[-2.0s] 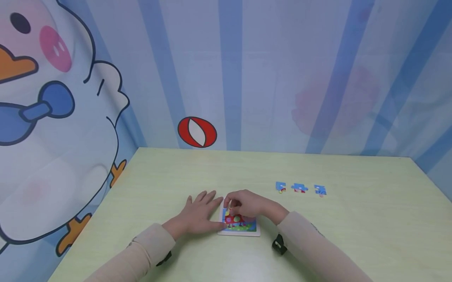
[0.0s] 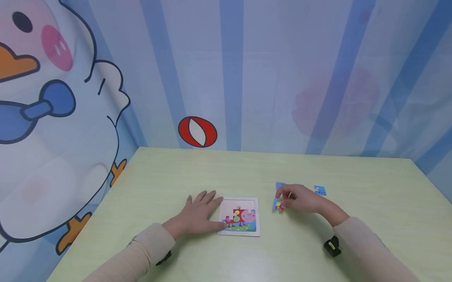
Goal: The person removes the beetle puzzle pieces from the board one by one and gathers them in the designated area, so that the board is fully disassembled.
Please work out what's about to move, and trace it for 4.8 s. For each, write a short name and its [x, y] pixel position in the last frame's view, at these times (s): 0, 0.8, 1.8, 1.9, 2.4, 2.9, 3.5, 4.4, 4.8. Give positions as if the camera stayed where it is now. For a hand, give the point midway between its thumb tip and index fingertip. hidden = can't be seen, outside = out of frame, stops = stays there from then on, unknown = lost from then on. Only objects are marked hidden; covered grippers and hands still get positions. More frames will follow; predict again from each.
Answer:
right hand: [274, 196] [277, 197] [277, 196] [276, 194] [262, 190] [244, 195] [236, 205] [235, 210] [235, 210]

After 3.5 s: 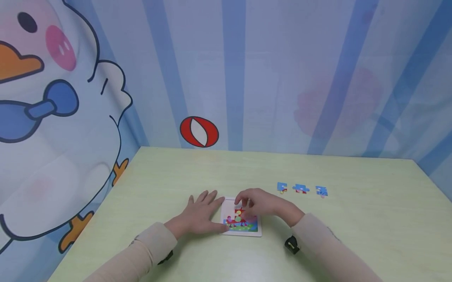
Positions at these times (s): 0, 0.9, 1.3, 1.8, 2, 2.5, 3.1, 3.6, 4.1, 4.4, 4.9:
red and yellow center puzzle piece: [239, 215] [240, 215] [240, 214] [240, 214] [240, 214] [241, 212] [241, 212] [241, 212] [244, 208] [256, 205] [285, 203]
right hand: [237, 205] [237, 210] [237, 210] [237, 209] [237, 209] [238, 209] [239, 208] [239, 206] [242, 201] [254, 197] [280, 196]

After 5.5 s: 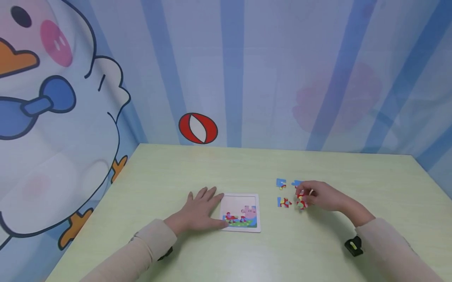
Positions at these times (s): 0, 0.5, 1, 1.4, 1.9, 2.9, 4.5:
right hand: [294, 194] [295, 195] [294, 195] [293, 191] [278, 186] [243, 202] [244, 207]

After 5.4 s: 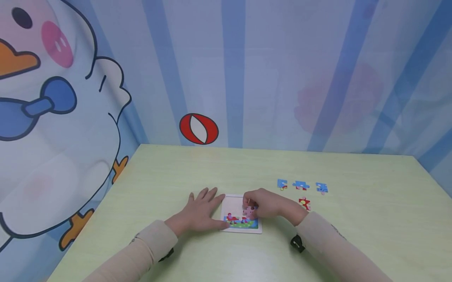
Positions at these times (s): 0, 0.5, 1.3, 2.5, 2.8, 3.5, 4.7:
pink puzzle piece: [250, 210] [262, 205] [313, 200] [324, 205] stops
right hand: [246, 207] [257, 200] [301, 195] [313, 199] [314, 199] [303, 188] [236, 205]

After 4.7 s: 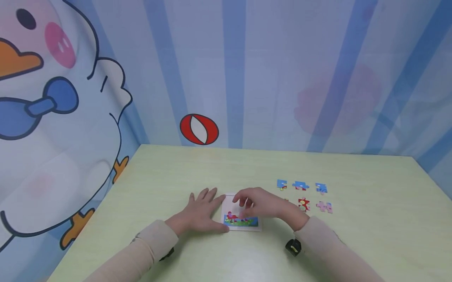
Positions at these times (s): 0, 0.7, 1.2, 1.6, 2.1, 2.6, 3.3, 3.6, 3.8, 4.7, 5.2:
blue, green and magenta corner puzzle piece: [230, 219] [229, 217] [229, 217] [229, 217] [229, 216] [229, 217] [230, 215] [231, 213] [239, 212] [277, 224] [283, 225]
right hand: [236, 204] [228, 211] [229, 212] [228, 212] [229, 214] [229, 213] [228, 210] [230, 207] [237, 205] [272, 215] [277, 217]

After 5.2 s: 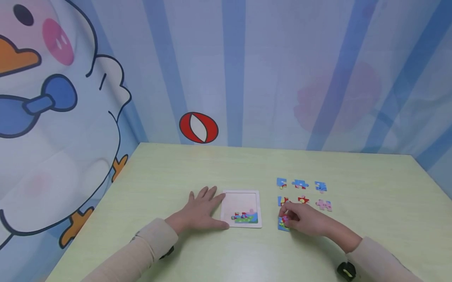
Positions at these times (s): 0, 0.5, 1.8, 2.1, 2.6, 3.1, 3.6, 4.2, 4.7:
right hand: [277, 215] [276, 215] [247, 204] [239, 206] [236, 210] [236, 211] [236, 212] [236, 210] [237, 208]

